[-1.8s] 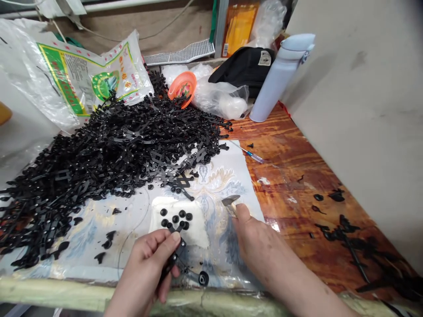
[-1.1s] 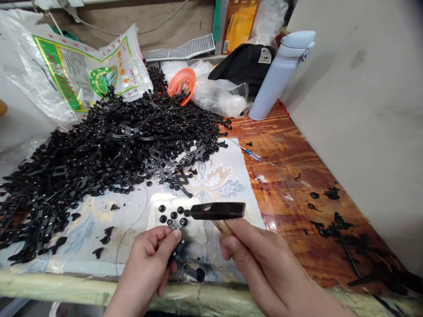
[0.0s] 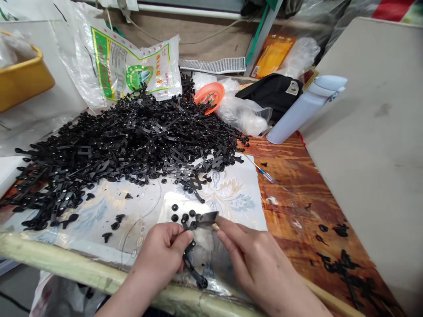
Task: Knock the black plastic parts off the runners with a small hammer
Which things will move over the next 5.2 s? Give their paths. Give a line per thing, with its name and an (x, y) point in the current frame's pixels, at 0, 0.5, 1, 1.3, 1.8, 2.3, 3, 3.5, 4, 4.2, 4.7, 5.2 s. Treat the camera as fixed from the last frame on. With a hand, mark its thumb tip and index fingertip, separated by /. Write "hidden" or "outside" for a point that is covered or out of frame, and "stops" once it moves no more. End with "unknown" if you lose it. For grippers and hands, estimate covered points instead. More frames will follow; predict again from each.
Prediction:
small hammer with wooden handle: (211, 222) (223, 219) (229, 211) (228, 219) (212, 234) (214, 233) (213, 231) (215, 231) (215, 230) (215, 230) (208, 218) (195, 216)
black plastic scissor linkage: (188, 255) (187, 256) (185, 254) (177, 257) (161, 240) (166, 233) (164, 232) (165, 233) (164, 233) (165, 233) (163, 234) (157, 237)
left hand: (191, 231)/(182, 250) (193, 230)/(182, 249) (193, 226)/(181, 246) (187, 233)/(171, 251) (187, 226)/(162, 234) (191, 222)/(169, 228) (186, 222)/(167, 227) (187, 222)/(167, 228) (186, 223)/(166, 230) (185, 223)/(168, 232) (186, 225)/(171, 230) (182, 227)/(168, 231)
right hand: (223, 235)/(211, 229) (226, 236)/(213, 230) (233, 220)/(229, 236) (233, 234)/(228, 241) (230, 253)/(215, 242) (230, 252)/(218, 250) (234, 254)/(217, 244) (233, 251)/(217, 242) (233, 252)/(218, 245) (233, 252)/(217, 245) (218, 232)/(207, 230) (208, 223)/(202, 226)

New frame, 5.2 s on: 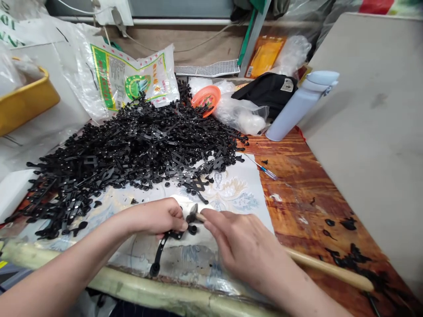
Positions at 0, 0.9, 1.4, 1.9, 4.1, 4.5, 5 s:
small hammer with wooden handle: (199, 217) (199, 215) (241, 193) (282, 229) stops
black plastic scissor linkage: (165, 240) (167, 238) (169, 237) (161, 252) hidden hidden hidden
black plastic scissor linkage: hidden hidden hidden hidden (204, 179) (192, 240) (176, 277)
left hand: (188, 229)/(175, 233) (190, 229)/(176, 234) (189, 226)/(189, 236) (174, 242)/(184, 241) (169, 223)/(170, 200) (178, 242)/(185, 224) (194, 259)/(190, 260)
right hand: (213, 223)/(207, 227) (213, 218)/(205, 222) (248, 201)/(243, 190) (221, 221)/(213, 216) (209, 186)/(209, 202) (206, 242)/(202, 251) (204, 250)/(190, 252)

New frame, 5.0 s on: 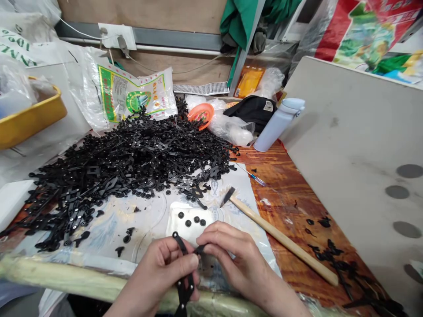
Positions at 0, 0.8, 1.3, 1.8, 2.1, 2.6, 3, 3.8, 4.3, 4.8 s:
small hammer with wooden handle: (271, 230) (222, 228) (210, 234) (209, 235) (209, 233) (209, 234) (208, 233) (208, 221) (202, 224) (208, 226)
black plastic scissor linkage: (186, 273) (171, 259) (179, 255) (181, 255) (178, 255) (179, 255) (177, 253) (178, 254) (174, 257) (164, 245)
left hand: (201, 255)/(197, 259) (181, 231)/(176, 241) (187, 228)/(182, 238) (190, 228)/(182, 238) (188, 227)/(181, 236) (191, 229)/(182, 237) (187, 227)/(179, 235) (188, 229)/(180, 238) (187, 227)/(178, 241) (175, 225)/(167, 244)
right hand: (209, 248)/(197, 250) (234, 236)/(230, 244) (225, 245)/(219, 247) (226, 244)/(219, 248) (226, 242)/(218, 244) (225, 244)/(217, 246) (225, 244)/(217, 246) (222, 233)/(209, 222) (217, 233)/(203, 221) (217, 238)/(204, 228)

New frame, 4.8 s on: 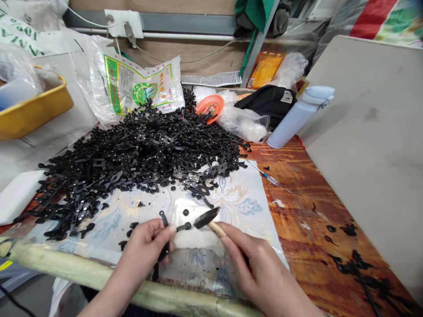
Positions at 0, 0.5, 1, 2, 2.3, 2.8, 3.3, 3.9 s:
small hammer with wooden handle: (213, 225) (208, 233) (208, 233) (198, 206) (197, 207) (230, 220) (246, 228) (232, 229)
black plastic scissor linkage: (167, 243) (171, 227) (175, 229) (174, 229) (174, 228) (177, 215) (202, 249) (203, 272)
left hand: (179, 224)/(170, 242) (184, 221)/(168, 231) (187, 223)/(170, 232) (184, 223)/(167, 229) (184, 224)/(167, 231) (176, 197)/(178, 200) (179, 252)/(165, 219) (214, 245)/(201, 266)
right hand: (223, 241)/(209, 228) (225, 250)/(211, 235) (225, 250)/(211, 237) (214, 220)/(199, 202) (212, 222)/(197, 206) (211, 236)/(205, 229) (219, 262)/(226, 257) (217, 245)/(218, 245)

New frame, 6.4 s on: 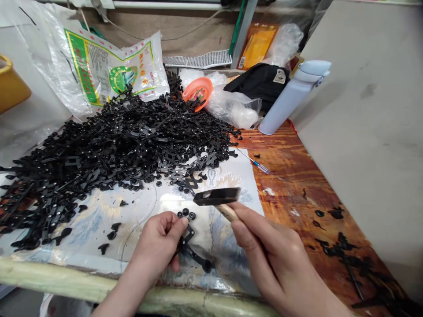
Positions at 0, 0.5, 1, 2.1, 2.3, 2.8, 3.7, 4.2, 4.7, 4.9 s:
small hammer with wooden handle: (223, 207) (211, 214) (209, 214) (208, 217) (208, 217) (207, 217) (222, 217) (205, 226) (223, 200) (190, 213)
black plastic scissor linkage: (186, 241) (184, 240) (186, 244) (184, 246) (184, 246) (186, 246) (186, 247) (183, 246) (182, 248) (184, 270)
left hand: (190, 218)/(179, 236) (190, 214)/(179, 234) (192, 217)/(181, 237) (191, 220)/(180, 237) (192, 222)/(181, 240) (194, 220)/(181, 238) (193, 225)/(177, 240) (190, 225)/(177, 238) (188, 226)/(176, 240) (192, 243)/(179, 260)
right hand: (230, 231)/(213, 208) (224, 225)/(211, 216) (223, 228)/(212, 220) (222, 231)/(214, 228) (221, 230)/(213, 228) (222, 232)/(213, 225) (233, 241)/(215, 219) (225, 240)/(208, 219) (219, 218)/(210, 216) (195, 232)/(193, 231)

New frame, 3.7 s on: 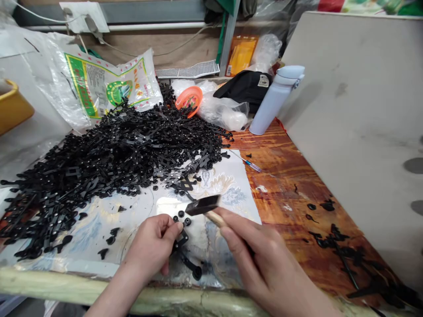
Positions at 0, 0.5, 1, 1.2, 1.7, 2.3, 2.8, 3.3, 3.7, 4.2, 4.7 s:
small hammer with wooden handle: (211, 214) (197, 224) (212, 198) (182, 212) (199, 208) (201, 220) (202, 217) (204, 213) (201, 216) stops
black plastic scissor linkage: (180, 246) (179, 245) (178, 247) (178, 266) (162, 260) (162, 231) stops
left hand: (187, 224)/(172, 239) (185, 225)/(172, 238) (182, 226)/(171, 240) (186, 241)/(173, 258) (176, 252)/(174, 258) (177, 215)/(170, 241) (181, 216)/(169, 226) (177, 216)/(168, 234) (177, 215)/(168, 231) (181, 216)/(169, 225) (179, 218)/(167, 228)
right hand: (222, 235)/(206, 216) (216, 235)/(201, 217) (209, 215)/(202, 214) (188, 230)/(186, 229) (184, 232)/(189, 224) (212, 233)/(207, 237) (213, 230)/(209, 235) (214, 226)/(209, 233) (213, 230)/(208, 234) stops

